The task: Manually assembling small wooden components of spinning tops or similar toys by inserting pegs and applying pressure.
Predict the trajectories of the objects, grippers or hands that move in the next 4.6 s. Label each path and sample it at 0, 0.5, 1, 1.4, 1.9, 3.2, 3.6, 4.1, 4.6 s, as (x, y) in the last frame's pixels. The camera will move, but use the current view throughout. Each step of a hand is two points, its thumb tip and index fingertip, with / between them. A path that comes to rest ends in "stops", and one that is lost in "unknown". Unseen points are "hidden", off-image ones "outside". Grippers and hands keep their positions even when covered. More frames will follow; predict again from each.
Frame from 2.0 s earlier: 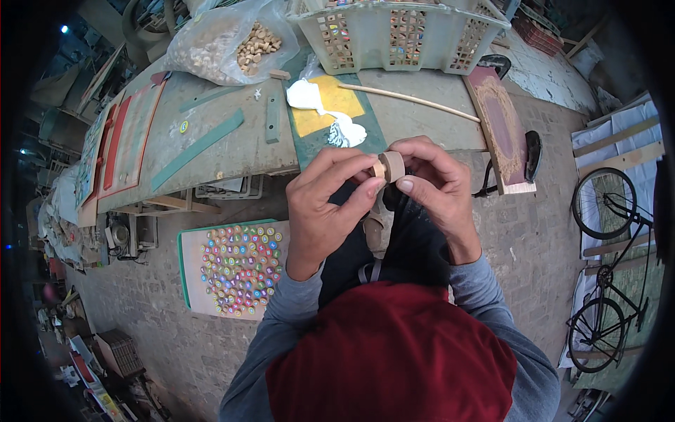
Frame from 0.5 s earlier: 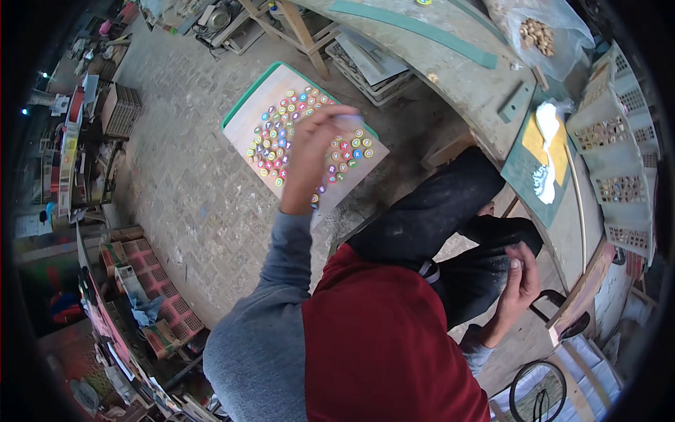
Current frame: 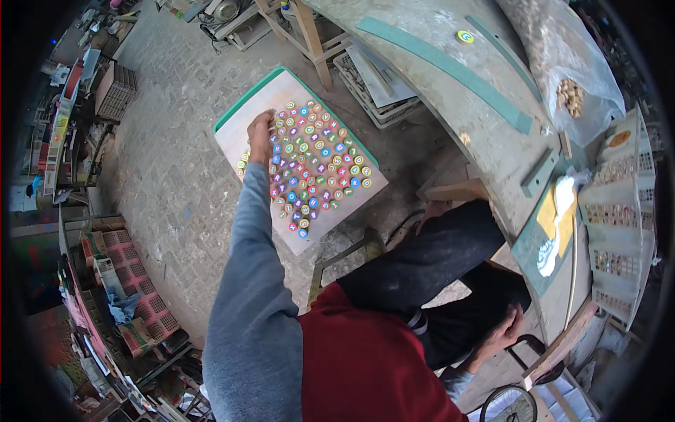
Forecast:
wooden spinning top with peg: (272, 115) (296, 91) (300, 96) (302, 100) (302, 100) hidden hidden hidden hidden
small wooden knob peg: hidden hidden hidden hidden hidden hidden (560, 154) (547, 180) (543, 178)
left hand: (269, 114)/(274, 112) (293, 95)/(291, 90) (295, 103)/(295, 99) (289, 103)/(292, 95) (263, 57)/(265, 50) (578, 101)/(581, 92) (559, 162)/(565, 147) (535, 182)/(551, 172) (532, 180)/(548, 170)
right hand: (515, 311)/(516, 304) (512, 311)/(515, 308) (510, 313)/(513, 313) (510, 312)/(512, 311) (498, 287)/(500, 283) (503, 295)/(506, 292) (537, 340)/(550, 336) (645, 220)/(645, 213) (615, 218)/(616, 213)

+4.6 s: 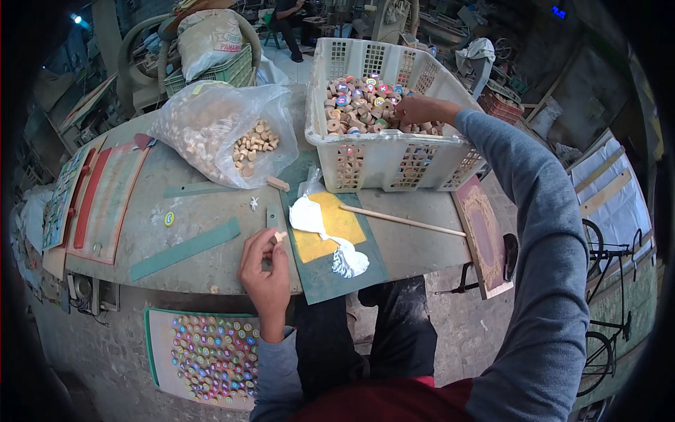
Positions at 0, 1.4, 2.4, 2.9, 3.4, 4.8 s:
small wooden knob peg: (280, 236) (307, 244) (341, 265) (316, 248) (323, 292) hidden
wooden disc with hole and sticker: (401, 114) (481, 211) (486, 250) (484, 235) (475, 213) (488, 230)
left hand: (277, 247)/(274, 230) (300, 251)/(300, 235) (336, 274)/(338, 260) (315, 260)/(310, 242) (318, 302)/(315, 279) outside
right hand: (405, 124)/(403, 120) (483, 217)/(480, 208) (491, 255)/(487, 242) (489, 239)/(487, 229) (477, 214)/(475, 206) (487, 232)/(486, 223)

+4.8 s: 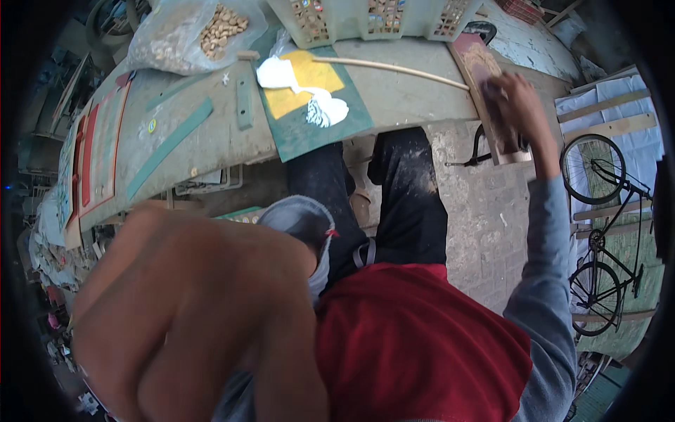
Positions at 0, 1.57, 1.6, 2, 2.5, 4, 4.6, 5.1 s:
small wooden knob peg: hidden (366, 147) (365, 147) (373, 152) (376, 154) (384, 162) stops
wooden disc with hole and sticker: (493, 90) (412, 144) (410, 145) (399, 151) (401, 150) (400, 155) (398, 159) (396, 160)
left hand: (99, 359)/(109, 379) (361, 161)/(359, 135) (360, 160)/(359, 135) (368, 168)/(364, 140) (372, 167)/(367, 142) (378, 174)/(379, 149) stops
right hand: (491, 91)/(489, 82) (431, 154)/(413, 125) (423, 157)/(408, 127) (417, 159)/(393, 129) (417, 161)/(397, 132) (409, 171)/(402, 134) (404, 175)/(399, 140) (402, 175)/(394, 142)

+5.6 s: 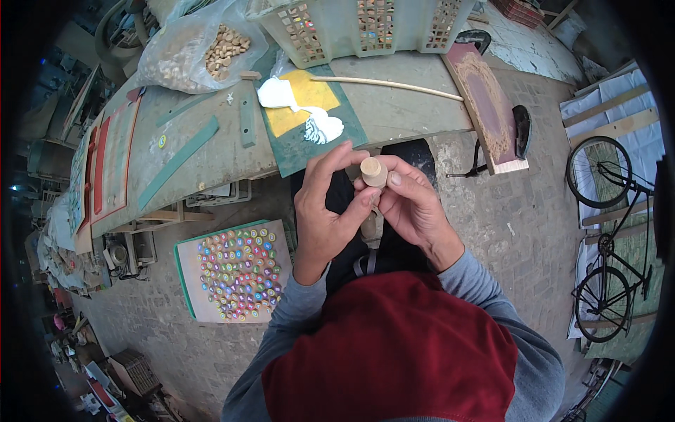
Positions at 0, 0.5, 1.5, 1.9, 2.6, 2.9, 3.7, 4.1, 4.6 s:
small wooden knob peg: (370, 168) (299, 175) (279, 159) (293, 156) (303, 155) (303, 155) (302, 156) (311, 155) (284, 165)
wooden disc with hole and sticker: (376, 175) (311, 182) (284, 173) (295, 171) (305, 171) (306, 171) (308, 169) (312, 169) (293, 173)
long thin wooden stick: (388, 83) (380, 84) (463, 109) (422, 162) (419, 158) (420, 161) (422, 160) (422, 160) (475, 114)
left hand: (374, 191)/(347, 144) (312, 196)/(283, 151) (259, 188)/(273, 153) (275, 189)/(284, 152) (288, 188)/(290, 151) (302, 189)/(285, 148) (309, 185)/(287, 148) (320, 187)/(289, 149) (295, 184)/(281, 158)
right hand: (393, 176)/(369, 161) (372, 100)/(369, 81) (470, 110)/(451, 86) (408, 163)/(395, 149) (404, 155)/(391, 147) (405, 159)/(392, 150) (406, 156)/(394, 146) (404, 157)/(392, 148) (426, 100)/(425, 101)

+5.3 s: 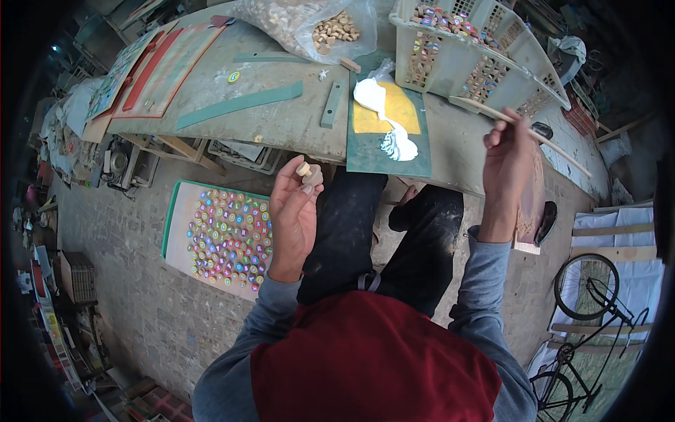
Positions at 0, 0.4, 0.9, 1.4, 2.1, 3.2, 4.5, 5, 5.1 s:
small wooden knob peg: (304, 170) (287, 195) hidden hidden hidden hidden hidden hidden hidden
wooden disc with hole and sticker: (312, 177) (296, 199) (231, 269) (240, 308) (234, 293) (235, 286) (241, 287) (241, 282) hidden
long thin wooden stick: (523, 129) (455, 118) (455, 109) stops
left hand: (306, 185)/(301, 156) (294, 204)/(286, 191) (237, 263)/(230, 266) (244, 305)/(234, 307) (236, 291)/(228, 293) (237, 281)/(231, 288) (243, 285)/(238, 286) (237, 289)/(230, 291) (223, 296)/(217, 295)
right hand: (531, 124)/(509, 111) (469, 112)/(451, 112) (484, 140)/(473, 130) (477, 140)/(468, 131) (470, 141)/(462, 134) (465, 141)/(459, 134) (461, 143)/(457, 135) (467, 142)/(462, 135) (461, 144)/(456, 138)

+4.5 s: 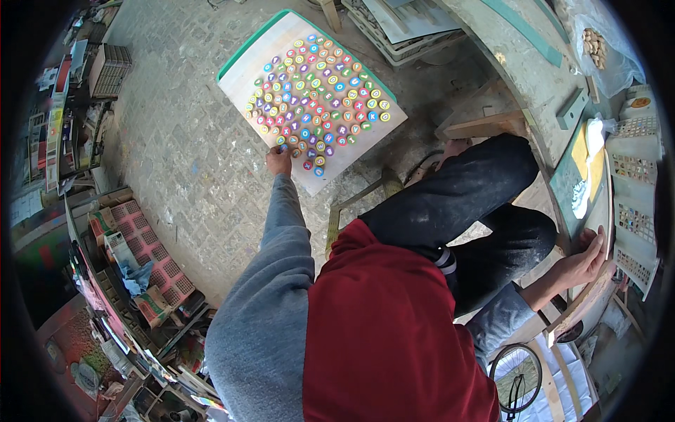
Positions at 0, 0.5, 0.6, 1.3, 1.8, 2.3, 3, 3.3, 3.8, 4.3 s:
small wooden knob peg: hidden hidden hidden hidden hidden (608, 52) (580, 105) (578, 106) (577, 104) (573, 87)
wooden disc with hole and sticker: hidden hidden hidden hidden hidden hidden hidden hidden (651, 194) (647, 286)
left hand: (288, 149)/(280, 147) (278, 150)/(270, 147) (261, 150)/(254, 145) (606, 56)/(602, 49) (586, 46)/(584, 42) (608, 61)/(608, 53) (575, 105)/(582, 97) (571, 105)/(580, 100) (570, 104)/(579, 97) (567, 88)/(574, 80)

